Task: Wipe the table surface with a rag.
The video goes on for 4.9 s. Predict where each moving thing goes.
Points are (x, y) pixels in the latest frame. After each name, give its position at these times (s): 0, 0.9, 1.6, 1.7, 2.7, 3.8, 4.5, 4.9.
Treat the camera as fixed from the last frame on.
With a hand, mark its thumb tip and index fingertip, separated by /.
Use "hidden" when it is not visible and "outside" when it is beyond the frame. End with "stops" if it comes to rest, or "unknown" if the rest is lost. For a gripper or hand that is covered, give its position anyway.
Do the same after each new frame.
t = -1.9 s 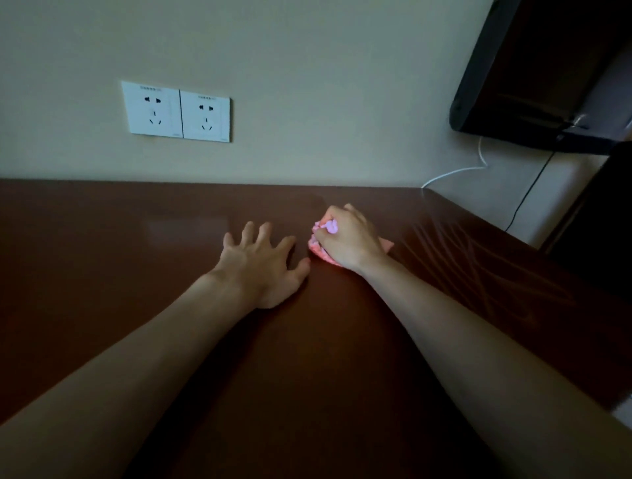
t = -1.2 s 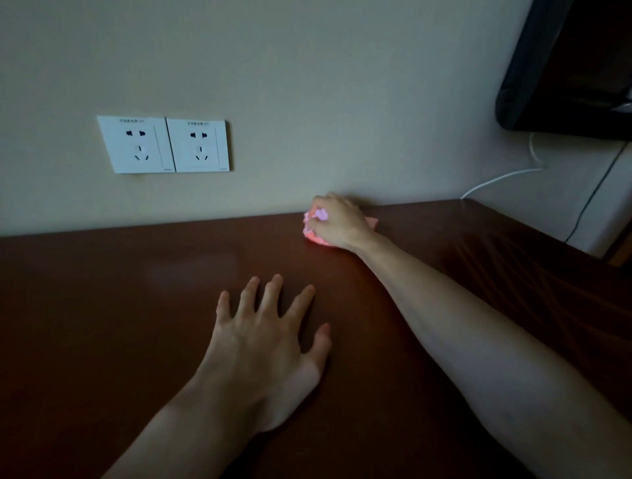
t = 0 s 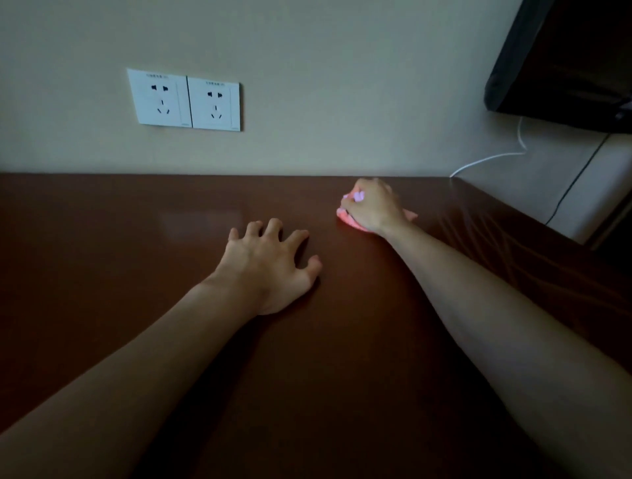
pink rag: (359, 209) (401, 311) (370, 233) (380, 260) (386, 240) (387, 259) (453, 306) (485, 321)
left hand: (320, 255)/(306, 229) (317, 260)/(304, 230) (318, 256)/(307, 231) (317, 259)/(305, 230) (317, 259)/(306, 229) (318, 260)/(304, 233) (395, 359)/(372, 300) (395, 359)/(372, 300)
right hand: (348, 201)/(353, 204) (386, 299)/(385, 296) (357, 223)/(363, 224) (365, 247)/(365, 243) (375, 228)/(377, 228) (374, 246)/(378, 244) (441, 289)/(434, 286) (470, 299)/(463, 296)

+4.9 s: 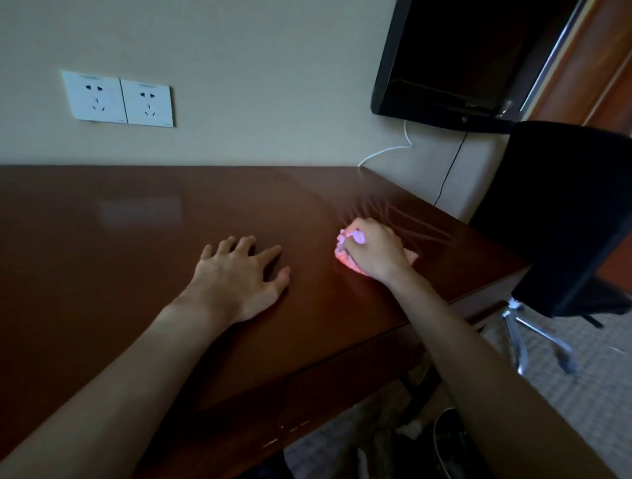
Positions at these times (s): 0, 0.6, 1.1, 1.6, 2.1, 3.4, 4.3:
pink rag: (357, 250) (365, 279) (359, 245) (330, 243) (304, 191) (253, 175) (201, 178)
left hand: (292, 266)/(281, 240) (291, 265)/(280, 238) (292, 266)/(282, 238) (292, 256)/(277, 243) (277, 214)/(264, 196) (275, 215)/(262, 193) (275, 218)/(261, 199)
right hand: (347, 237)/(345, 236) (351, 275)/(345, 271) (348, 235)/(348, 234) (320, 234)/(315, 236) (297, 180)/(301, 182) (244, 168)/(246, 168) (190, 173)/(194, 172)

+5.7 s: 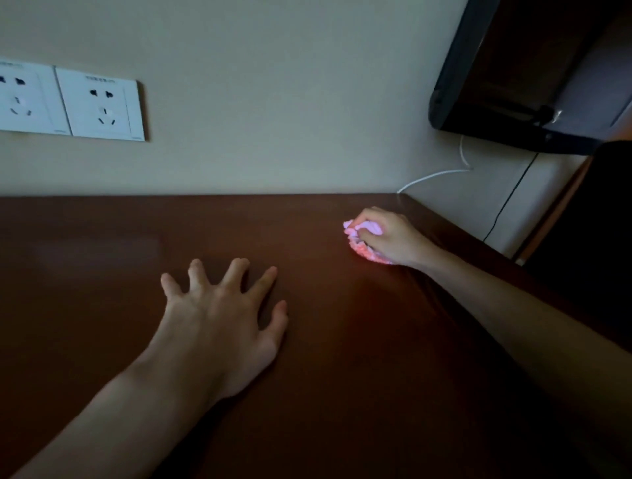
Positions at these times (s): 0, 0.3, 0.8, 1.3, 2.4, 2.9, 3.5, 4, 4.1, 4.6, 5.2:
pink rag: (367, 240) (351, 206) (356, 247) outside (522, 464) outside (477, 386) (459, 356) (441, 337) (439, 359) (366, 221)
left hand: (291, 300)/(277, 255) (286, 301)/(275, 251) (291, 301)/(278, 261) (368, 404)/(356, 352) (361, 420)/(354, 353) (365, 421)/(357, 353) (367, 427)/(358, 358) (369, 430)/(358, 359) (369, 431)/(358, 359) (397, 355)/(366, 298) (364, 291)/(343, 257)
right hand: (356, 233)/(355, 233) (342, 200)/(349, 206) (347, 237)/(349, 236) outside (503, 439)/(486, 423) outside (461, 366)/(448, 354) (443, 338)/(438, 324) (431, 318)/(430, 308) (420, 339)/(410, 328) (354, 214)/(362, 221)

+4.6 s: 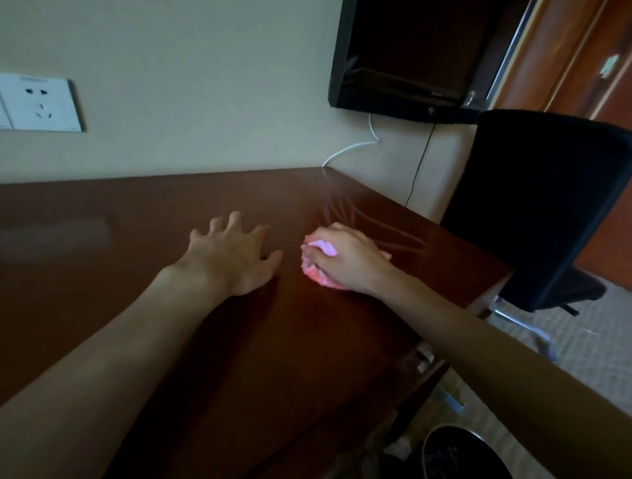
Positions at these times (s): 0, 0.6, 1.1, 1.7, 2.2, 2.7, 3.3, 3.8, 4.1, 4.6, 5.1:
pink rag: (325, 262) (288, 187) (313, 238) (288, 197) (234, 178) (274, 181) (320, 230) (329, 215) (328, 199) (378, 303) (377, 229)
left hand: (285, 252)/(269, 226) (274, 226)/(261, 208) (272, 227)/(257, 211) (280, 222)/(260, 209) (279, 219)/(265, 198) (280, 218)/(263, 199) (281, 216)/(261, 197) (276, 217)/(260, 200) (275, 216)/(261, 199) (328, 248)/(319, 228) (335, 261)/(324, 240)
right hand: (308, 248)/(307, 246) (276, 181)/(286, 187) (303, 225)/(305, 231) (280, 188)/(283, 191) (226, 173)/(233, 175) (267, 173)/(270, 175) (310, 215)/(313, 213) (323, 204)/(326, 206) (321, 190)/(325, 194) (362, 287)/(357, 287) (369, 217)/(373, 219)

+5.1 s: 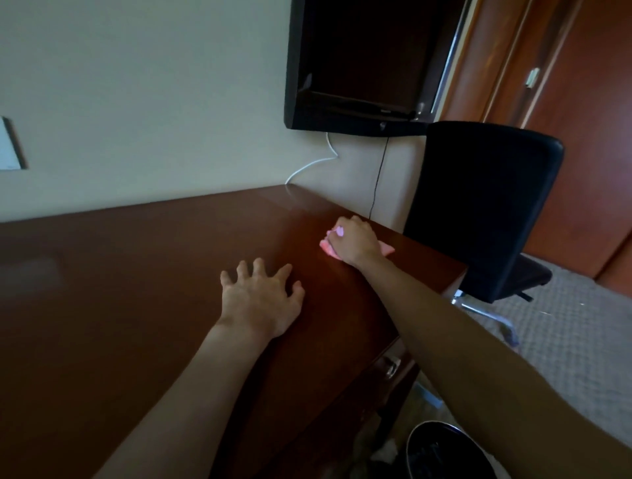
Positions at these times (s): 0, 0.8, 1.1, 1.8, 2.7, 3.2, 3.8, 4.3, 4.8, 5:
pink rag: (341, 243) (351, 234) (378, 270) (322, 229) (329, 290) (312, 208) (302, 209) (266, 205) (253, 200) (264, 194)
left hand: (300, 280)/(289, 260) (299, 280)/(288, 260) (296, 279)/(287, 259) (299, 279)/(287, 263) (286, 253)/(272, 255) (265, 230)/(261, 216) (265, 229)/(261, 216) (265, 228)/(261, 214) stops
right hand: (332, 232)/(336, 233) (340, 227)/(350, 234) (362, 263)/(367, 265) (312, 222)/(315, 223) (315, 287)/(307, 282) (303, 203)/(309, 207) (292, 206)/(292, 207) (256, 202)/(254, 202) (247, 198)/(243, 197) (249, 191)/(261, 189)

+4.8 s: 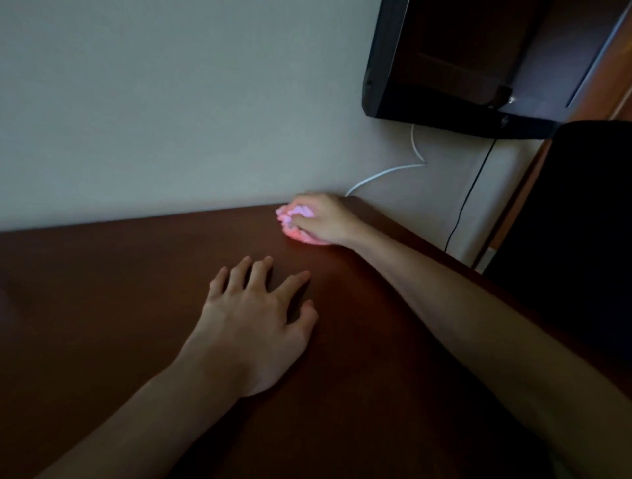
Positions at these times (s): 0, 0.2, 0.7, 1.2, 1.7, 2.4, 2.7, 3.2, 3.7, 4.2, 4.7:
pink rag: (300, 223) (316, 211) (345, 207) (360, 241) (442, 455) (472, 466) (537, 421) (531, 391) outside hidden hidden
left hand: (316, 296)/(313, 257) (314, 298)/(312, 257) (316, 296)/(313, 257) (315, 300)/(310, 264) (342, 360)/(309, 336) outside outside outside outside unknown
right hand: (292, 219)/(286, 217) (296, 206)/(312, 203) (333, 202)/(343, 203) (348, 230)/(353, 230) (405, 425)/(401, 384) (449, 442)/(428, 418) (515, 398)/(499, 387) (505, 363)/(522, 351) outside unknown

